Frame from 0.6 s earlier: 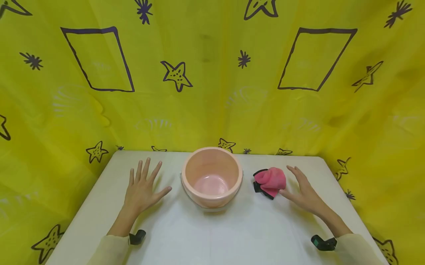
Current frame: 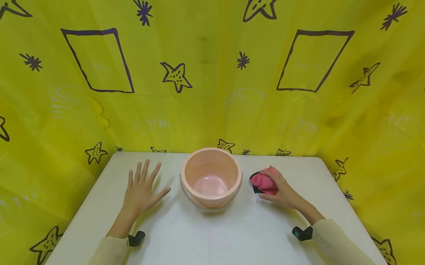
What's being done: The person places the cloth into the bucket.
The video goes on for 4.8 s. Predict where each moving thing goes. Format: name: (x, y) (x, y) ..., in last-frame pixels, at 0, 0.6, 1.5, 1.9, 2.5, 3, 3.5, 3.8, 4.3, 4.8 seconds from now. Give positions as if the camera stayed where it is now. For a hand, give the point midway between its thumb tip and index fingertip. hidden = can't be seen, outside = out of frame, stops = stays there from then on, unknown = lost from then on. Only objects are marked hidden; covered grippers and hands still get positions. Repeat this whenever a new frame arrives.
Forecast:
pink and black cloth: (264, 182) (263, 182) (267, 179) (268, 177) (270, 175) (270, 174) (271, 171) (271, 167) (272, 160) (272, 153)
left hand: (167, 177) (167, 177) (174, 174) (187, 176) (191, 178) stops
right hand: (263, 185) (264, 185) (269, 180) (271, 177) (273, 174) (273, 172) (275, 169) (275, 166) (276, 158) (276, 152)

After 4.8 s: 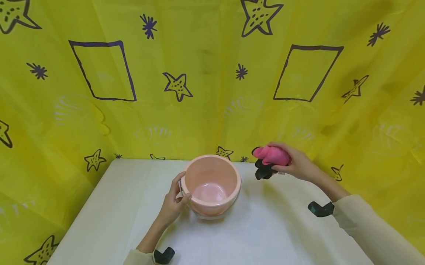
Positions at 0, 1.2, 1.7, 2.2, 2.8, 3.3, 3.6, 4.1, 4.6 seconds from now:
pink and black cloth: (270, 159) (252, 143) (222, 149) (206, 169) (205, 173) (210, 188) stops
right hand: (273, 158) (256, 142) (225, 147) (208, 167) (207, 171) (207, 164) (209, 162) (221, 154) (238, 151)

